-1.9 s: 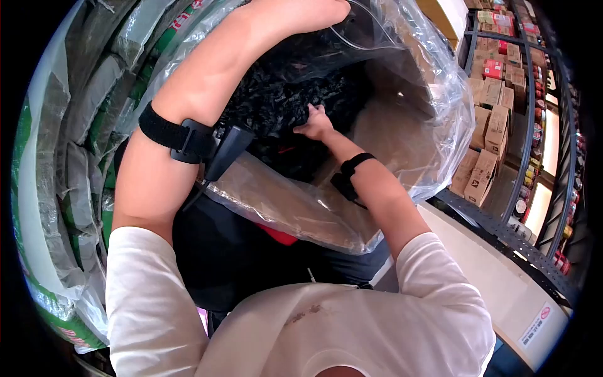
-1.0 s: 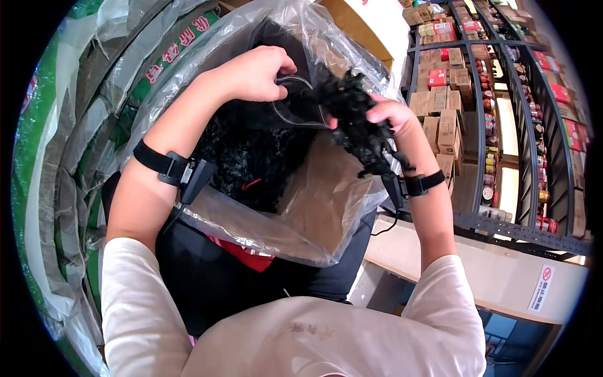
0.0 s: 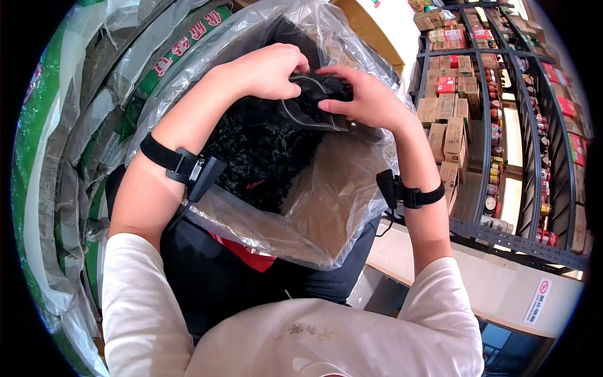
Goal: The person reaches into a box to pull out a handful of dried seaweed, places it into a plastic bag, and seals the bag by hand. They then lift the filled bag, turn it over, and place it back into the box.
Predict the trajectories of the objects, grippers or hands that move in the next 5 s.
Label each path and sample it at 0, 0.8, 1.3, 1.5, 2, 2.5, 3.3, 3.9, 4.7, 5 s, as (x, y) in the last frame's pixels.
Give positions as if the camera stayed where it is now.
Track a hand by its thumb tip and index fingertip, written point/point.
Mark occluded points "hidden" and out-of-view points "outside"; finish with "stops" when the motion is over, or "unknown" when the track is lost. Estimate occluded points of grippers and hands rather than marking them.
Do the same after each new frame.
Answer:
clear plastic zip bag: (275, 109) (266, 111) (269, 95) (269, 98) (272, 83) (268, 82) (264, 81) (273, 81) (278, 99) (275, 97)
handful of dried seaweed: hidden hidden hidden hidden hidden hidden (237, 159) (325, 121) (324, 77) (303, 85)
left hand: (290, 82)/(301, 66) (296, 85)/(311, 69) (293, 58)/(300, 41) (289, 60)/(298, 42) (288, 40)/(283, 34) (284, 35)/(273, 31) (285, 37)/(276, 31) (284, 42)/(282, 24) (295, 72)/(302, 55) (292, 68)/(299, 51)
right hand: (324, 103)/(329, 75) (252, 120)/(245, 101) (284, 103)/(279, 83) (272, 113)/(268, 98) (339, 72)/(332, 81) (223, 159)/(220, 118) (233, 169)/(227, 151) (323, 125)/(315, 106) (317, 77)/(330, 55) (316, 84)/(317, 48)

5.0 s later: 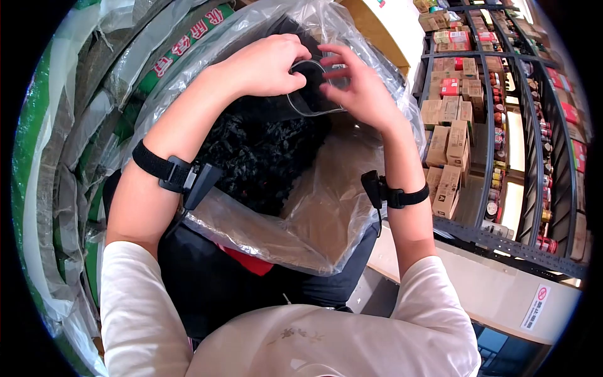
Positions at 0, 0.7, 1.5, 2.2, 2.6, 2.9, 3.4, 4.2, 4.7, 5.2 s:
clear plastic zip bag: (277, 102) (280, 96) (278, 95) (281, 96) (278, 99) (273, 99) (275, 101) (275, 100) (279, 98) (279, 157)
handful of dried seaweed: hidden hidden (245, 160) (369, 73) (372, 53) (330, 73) (318, 76) (306, 95) hidden hidden
left hand: (296, 72)/(303, 53) (296, 55)/(297, 36) (296, 60)/(295, 51) (294, 60)/(297, 41) (294, 62)/(297, 43) (292, 64)/(296, 45) (295, 72)/(300, 52) (290, 68)/(289, 59) (295, 60)/(291, 55) (321, 57)/(326, 49)
right hand: (320, 89)/(322, 50) (228, 163)/(217, 130) (244, 169)/(228, 155) (384, 69)/(360, 40) (340, 56)/(371, 33) (317, 86)/(324, 48) (309, 92)/(315, 59) (331, 68)/(337, 62) (367, 59)/(362, 50) (335, 61)/(324, 57)

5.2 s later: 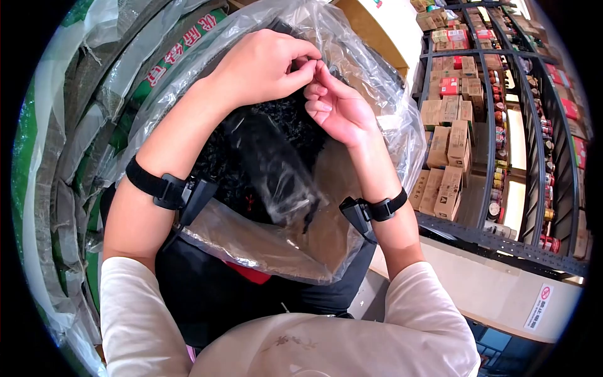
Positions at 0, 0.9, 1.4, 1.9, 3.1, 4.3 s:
left hand: (313, 63)/(318, 53) (307, 67)/(312, 61) (316, 64)/(312, 60) (321, 59)/(316, 61) (329, 66)/(329, 64) (315, 68)/(318, 62)
right hand: (328, 66)/(317, 62) (321, 72)/(311, 65) (330, 66)/(317, 57) (321, 67)/(317, 57) (345, 68)/(328, 57) (338, 76)/(326, 64)

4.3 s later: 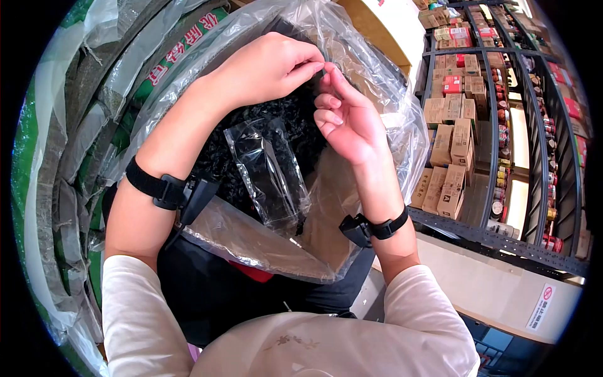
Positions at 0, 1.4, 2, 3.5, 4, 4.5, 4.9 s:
left hand: (317, 66)/(321, 59) (324, 69)/(326, 64) (344, 73)/(350, 68) (334, 75)/(337, 68) (338, 72)/(335, 68) (338, 70)/(336, 71) (353, 71)/(354, 71)
right hand: (340, 73)/(328, 62) (355, 71)/(350, 64) (361, 78)/(350, 75) (354, 78)/(337, 65) (351, 76)/(340, 65) (344, 84)/(344, 67) (365, 89)/(358, 66)

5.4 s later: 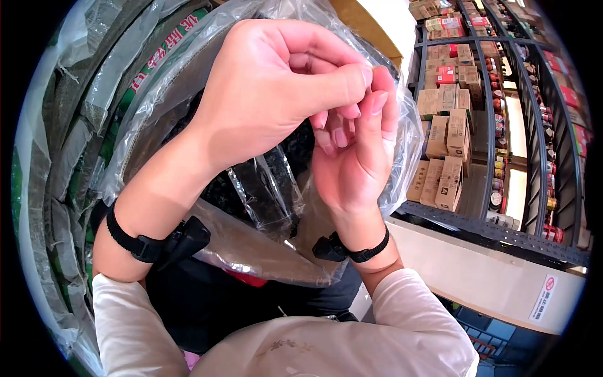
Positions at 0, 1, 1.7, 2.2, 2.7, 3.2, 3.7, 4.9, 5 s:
left hand: (362, 77)/(364, 75) (361, 87)/(366, 75) (363, 81)/(366, 70) (362, 88)/(358, 81) (369, 87)/(370, 73) (367, 83)/(367, 69) (365, 84)/(363, 71) (354, 53)/(316, 70) (350, 54)/(317, 71)
right hand: (382, 100)/(371, 60) (402, 101)/(383, 69) (389, 103)/(378, 67) (366, 105)/(358, 71) (383, 102)/(370, 63) (393, 102)/(371, 62) (391, 100)/(369, 65) (285, 136)/(287, 142) (289, 139)/(290, 144)

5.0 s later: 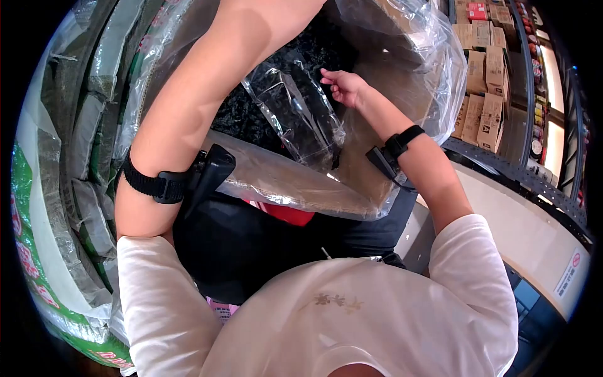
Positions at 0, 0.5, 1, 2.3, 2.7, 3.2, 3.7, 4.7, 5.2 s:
right hand: (321, 67)/(322, 71) (406, 5)/outside (437, 10)/outside (433, 1)/outside (426, 4)/outside (438, 10)/outside (456, 15)/outside (459, 19)/(483, 5) (453, 19)/(481, 16)

